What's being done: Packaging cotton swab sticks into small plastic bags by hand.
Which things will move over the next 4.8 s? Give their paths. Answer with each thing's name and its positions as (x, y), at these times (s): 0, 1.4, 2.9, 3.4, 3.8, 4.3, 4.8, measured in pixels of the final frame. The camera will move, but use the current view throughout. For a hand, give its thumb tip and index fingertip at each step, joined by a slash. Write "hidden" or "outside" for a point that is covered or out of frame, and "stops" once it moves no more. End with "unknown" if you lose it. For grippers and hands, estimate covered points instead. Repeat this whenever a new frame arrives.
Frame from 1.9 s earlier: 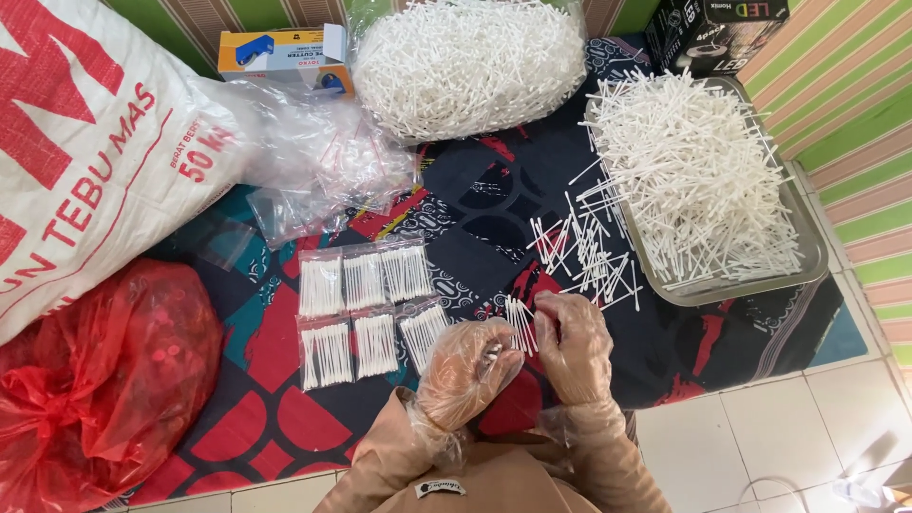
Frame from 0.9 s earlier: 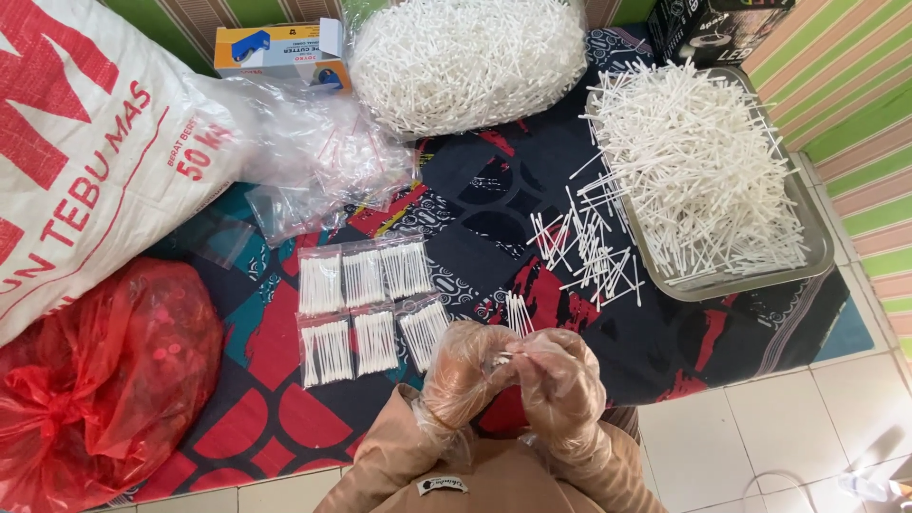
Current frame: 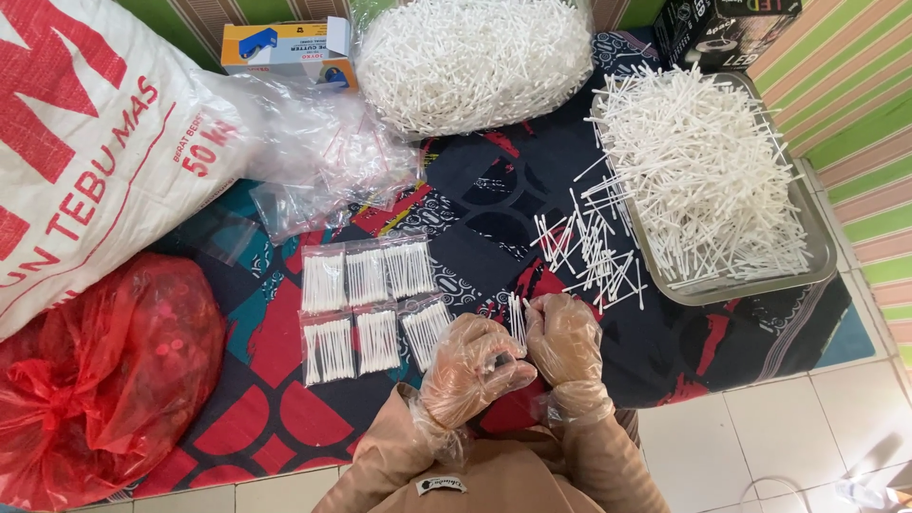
small clear zip bag for swabs: (497, 362) (485, 356) (474, 351) (482, 353) (499, 355) (485, 354) (485, 352)
white cotton swab: hidden hidden hidden (548, 308) (527, 350) hidden hidden
left hand: (536, 375)/(517, 358) (523, 364)/(510, 341) (523, 341)/(500, 324) (521, 363)/(501, 333) (535, 370)/(522, 337) (523, 362)/(505, 333) (523, 359)/(500, 330)
right hand: (534, 313)/(539, 311) (530, 316)/(535, 311) (507, 320)/(522, 313) (539, 309)/(541, 301) (543, 354)/(550, 342) (524, 311)/(537, 297) (526, 316)/(529, 311)

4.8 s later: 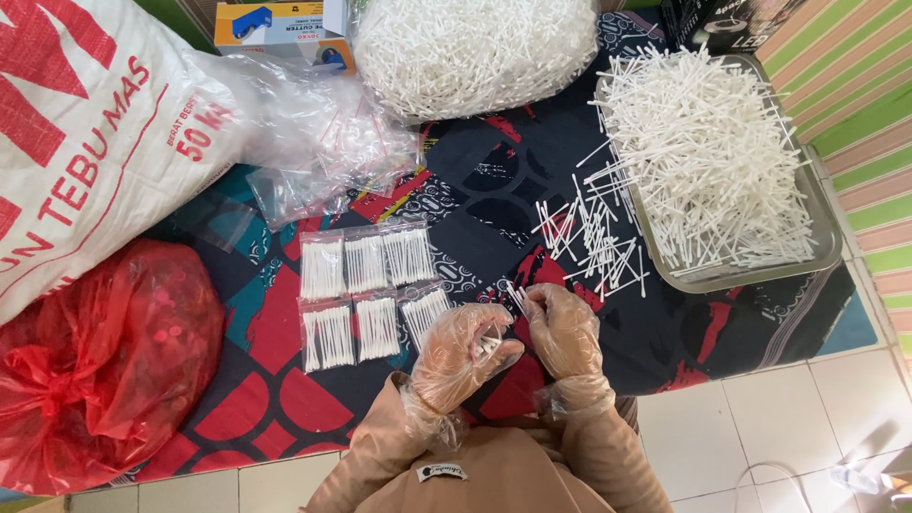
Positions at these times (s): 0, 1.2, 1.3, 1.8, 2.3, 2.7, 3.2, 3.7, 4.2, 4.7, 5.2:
small clear zip bag for swabs: (486, 342) (501, 355) (498, 356) (492, 346) (493, 350) (494, 350) (493, 356) (477, 349) (481, 353) (485, 359) (477, 350)
white cotton swab: hidden hidden hidden hidden hidden hidden hidden (518, 299) (563, 319) hidden hidden
left hand: (524, 349)/(501, 320) (535, 356)/(532, 332) (528, 356)/(524, 335) (527, 352)/(511, 325) (529, 352)/(515, 330) (531, 351)/(517, 331) (528, 361)/(522, 345) (509, 348)/(497, 323) (519, 354)/(504, 338) (520, 369)/(521, 345) (506, 350)/(497, 331)
right hand: (527, 306)/(530, 302) (514, 352)/(510, 331) (501, 353)/(504, 333) (522, 313)/(529, 309) (536, 310)/(535, 295) (560, 300)/(554, 277) (503, 356)/(505, 339) (532, 315)/(537, 313) (566, 309)/(578, 284) (489, 361)/(495, 348) (515, 315)/(517, 307)

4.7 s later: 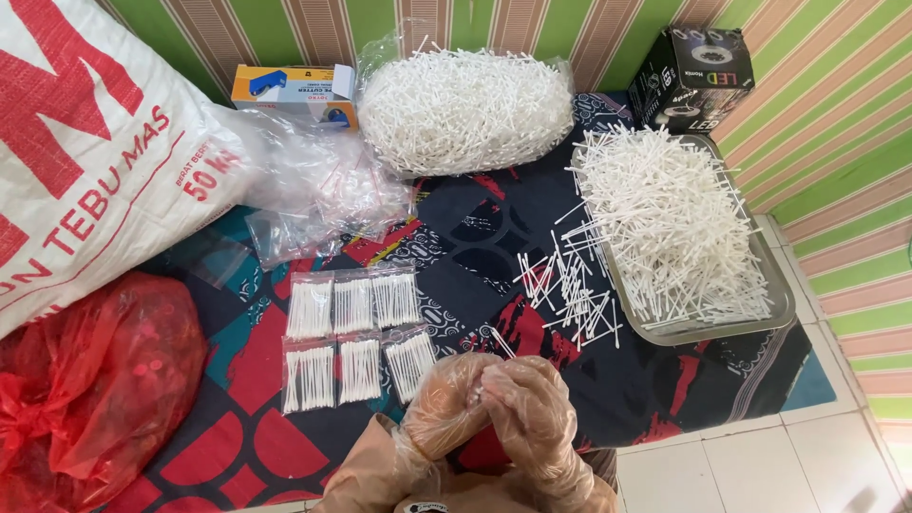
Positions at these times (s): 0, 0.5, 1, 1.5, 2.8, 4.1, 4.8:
small clear zip bag for swabs: (476, 392) (467, 384) (470, 383) (481, 387) (478, 384) (491, 352) (508, 360)
white cotton swab: (503, 342) (494, 344) (530, 324) (507, 379) hidden hidden hidden
white cotton swab: (500, 345) (500, 345) (500, 345) (500, 345) (519, 380) hidden hidden
left hand: (509, 401)/(509, 379) (495, 385)/(487, 367) (498, 385)/(490, 368) (511, 390)/(504, 371) (501, 388)/(496, 365) (486, 369)/(497, 347) (510, 380)/(500, 383)
right hand: (480, 393)/(487, 379) (502, 354)/(504, 347) (532, 345)/(532, 318) (523, 383)/(537, 371) (521, 387)/(545, 369) (497, 383)/(497, 364) (515, 373)/(513, 361)

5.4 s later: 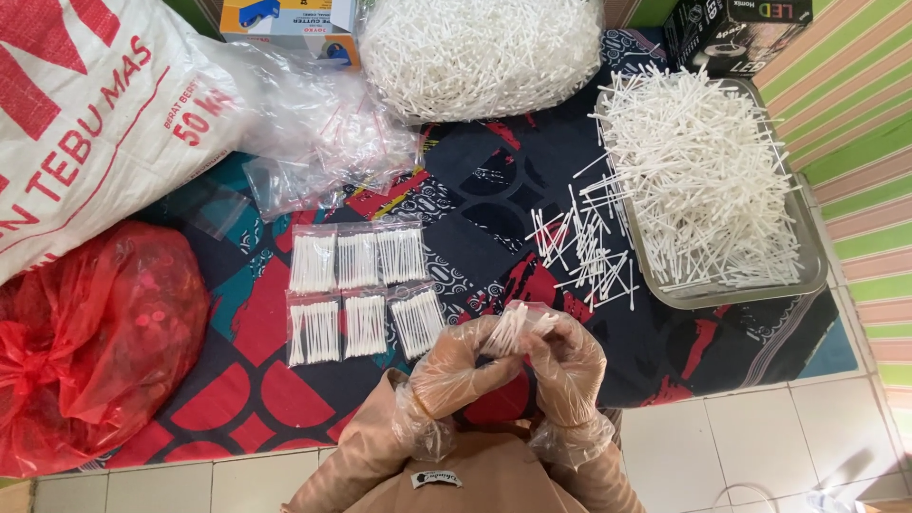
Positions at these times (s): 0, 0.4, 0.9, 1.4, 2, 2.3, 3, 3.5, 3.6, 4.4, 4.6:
small clear zip bag for swabs: (517, 329) (519, 328) (513, 330) (513, 335) (510, 341) (505, 345) stops
left hand: (513, 370)/(526, 342) (509, 364)/(518, 354) (513, 355)/(508, 350) (515, 348)/(523, 340) (497, 336)/(514, 336) (496, 337)/(512, 335) (499, 346)/(518, 339) (507, 351)/(519, 344) (510, 353)/(516, 344) (508, 349)/(511, 343) (505, 342)/(513, 338)
right hand: (525, 342)/(529, 326) (525, 344)/(528, 340) (521, 346)/(526, 314) (524, 339)/(531, 340) (520, 334)/(531, 308) (510, 336)/(516, 315) (510, 344)/(503, 336) (528, 358)/(530, 344) (526, 359)/(524, 345) (515, 360)/(522, 356) (510, 350)/(510, 348)

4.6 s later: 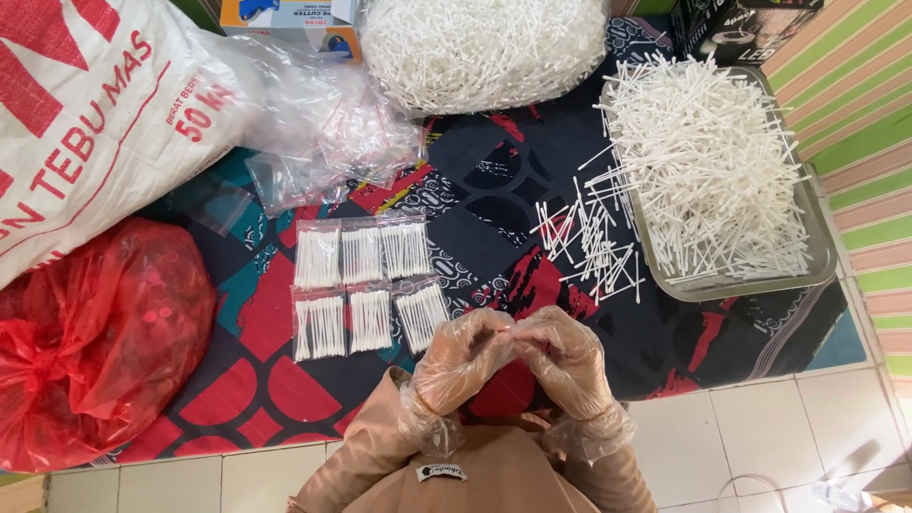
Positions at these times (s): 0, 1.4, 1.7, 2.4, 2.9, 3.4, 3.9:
small clear zip bag for swabs: (507, 343) (504, 343) (507, 340) (494, 338) (425, 310) (398, 271) (395, 268)
left hand: (508, 338)/(516, 334) (500, 327)/(506, 324) (511, 336)/(520, 331) (495, 333)/(502, 321) (422, 298)/(428, 305) (407, 280)/(408, 301) (392, 264)/(395, 284)
right hand: (513, 346)/(513, 344) (524, 338)/(517, 334) (521, 335)/(521, 340) (507, 332)/(504, 341) (438, 299)/(437, 288) (417, 266)/(402, 280) (405, 289)/(411, 241)

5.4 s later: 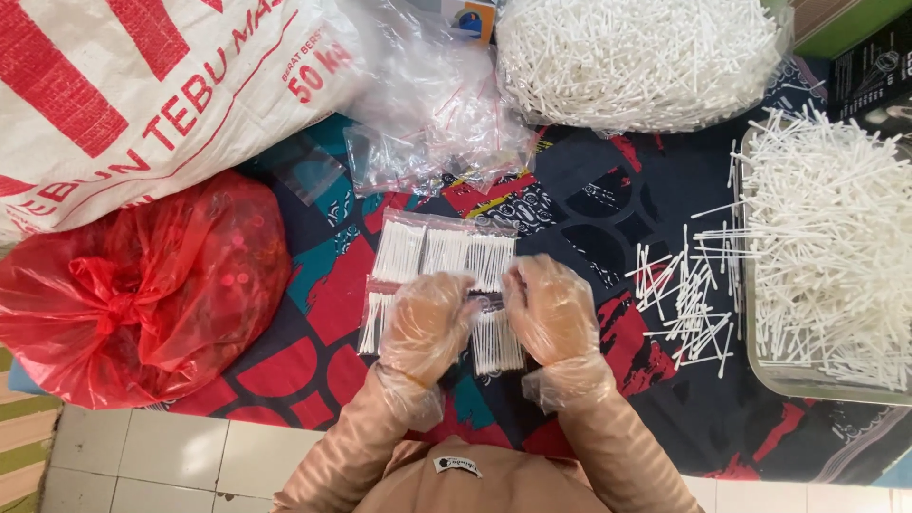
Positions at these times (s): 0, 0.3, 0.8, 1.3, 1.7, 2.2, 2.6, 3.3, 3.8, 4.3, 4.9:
small clear zip bag for swabs: (493, 331) (497, 337) (513, 332) (497, 260) (491, 255) (495, 263) stops
small pile of loose cotton swabs: (684, 302) (684, 302) (684, 302) (684, 302) (684, 302) (684, 302) (684, 302) (659, 295) (656, 292) (658, 308) (645, 302)
left hand: (481, 304)/(476, 281) (484, 342)/(477, 309) (507, 340)/(480, 288) (484, 264)/(470, 240) (479, 263)/(465, 242) (543, 307)/(528, 281) (620, 344)/(613, 311) (624, 344)/(633, 294) (627, 366)/(637, 342) (632, 350)/(644, 327) (623, 354)/(635, 328)
right hand: (503, 281)/(512, 279) (500, 343)/(522, 328) (520, 341)/(531, 333) (511, 268)/(525, 251) (499, 267)/(514, 249) (534, 303)/(546, 285) (634, 338)/(651, 326) (619, 358)/(653, 317) (629, 356)/(641, 314) (671, 352)/(675, 332) (649, 336)/(652, 332)

